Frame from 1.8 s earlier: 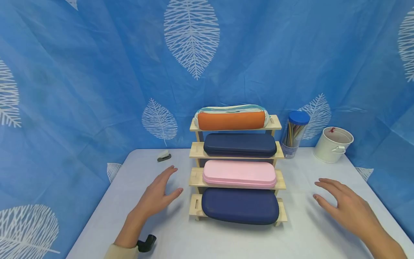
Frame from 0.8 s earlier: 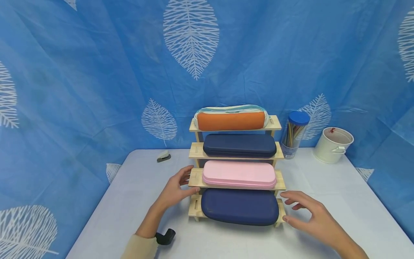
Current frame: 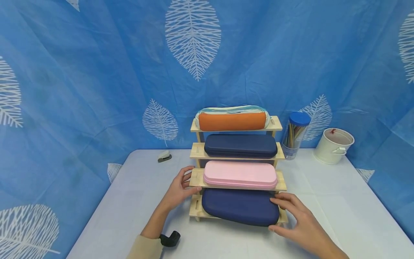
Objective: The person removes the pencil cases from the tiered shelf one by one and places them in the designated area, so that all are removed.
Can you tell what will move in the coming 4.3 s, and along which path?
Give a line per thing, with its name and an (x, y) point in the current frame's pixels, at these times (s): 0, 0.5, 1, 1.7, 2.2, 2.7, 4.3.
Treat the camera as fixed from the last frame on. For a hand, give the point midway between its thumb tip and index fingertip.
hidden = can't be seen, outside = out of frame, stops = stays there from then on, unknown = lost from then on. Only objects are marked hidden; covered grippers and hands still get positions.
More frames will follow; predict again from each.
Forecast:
large navy blue pencil case: (241, 206) (241, 208) (241, 208) (248, 209) (255, 212) (265, 215) hidden
right hand: (271, 214) (268, 219) (265, 219) (272, 219) (281, 222) (293, 227) unknown

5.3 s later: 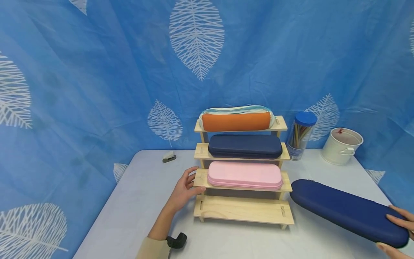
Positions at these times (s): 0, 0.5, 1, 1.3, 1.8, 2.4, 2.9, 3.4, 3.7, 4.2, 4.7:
large navy blue pencil case: (347, 211) (348, 202) (349, 194) (348, 193) (346, 190) (347, 193) stops

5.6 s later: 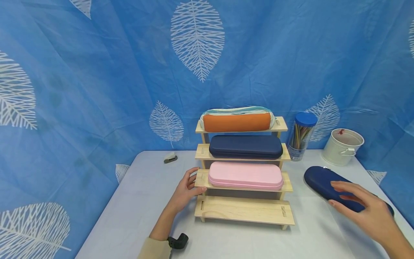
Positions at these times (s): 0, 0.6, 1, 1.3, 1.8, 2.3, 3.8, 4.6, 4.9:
right hand: (331, 192) (323, 191) (317, 190) (313, 189) (307, 188) (300, 187) (276, 182) (273, 185) (274, 186)

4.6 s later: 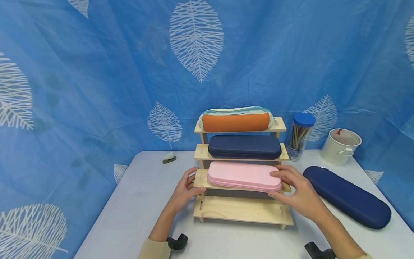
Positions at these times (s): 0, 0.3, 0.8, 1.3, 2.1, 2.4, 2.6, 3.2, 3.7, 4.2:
pink pencil case: (245, 176) (246, 176) (251, 178) (260, 178) (276, 183) (280, 184) (287, 185) (303, 190) (313, 191) (330, 192)
right hand: (271, 185) (273, 186) (281, 189) (291, 191) (309, 198) (313, 199) (321, 202) (337, 206) (350, 209) (367, 211)

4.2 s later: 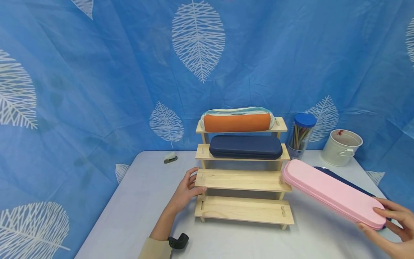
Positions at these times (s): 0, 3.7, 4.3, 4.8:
pink pencil case: (331, 192) (333, 215) stops
right hand: (368, 211) (356, 224) (315, 202) (300, 191)

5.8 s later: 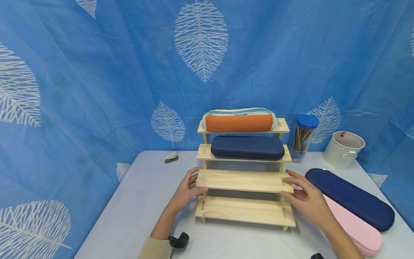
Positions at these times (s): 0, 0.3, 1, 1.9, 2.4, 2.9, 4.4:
left hand: (205, 177) (205, 177) (205, 177) (192, 158) (205, 148) (216, 147) (216, 155)

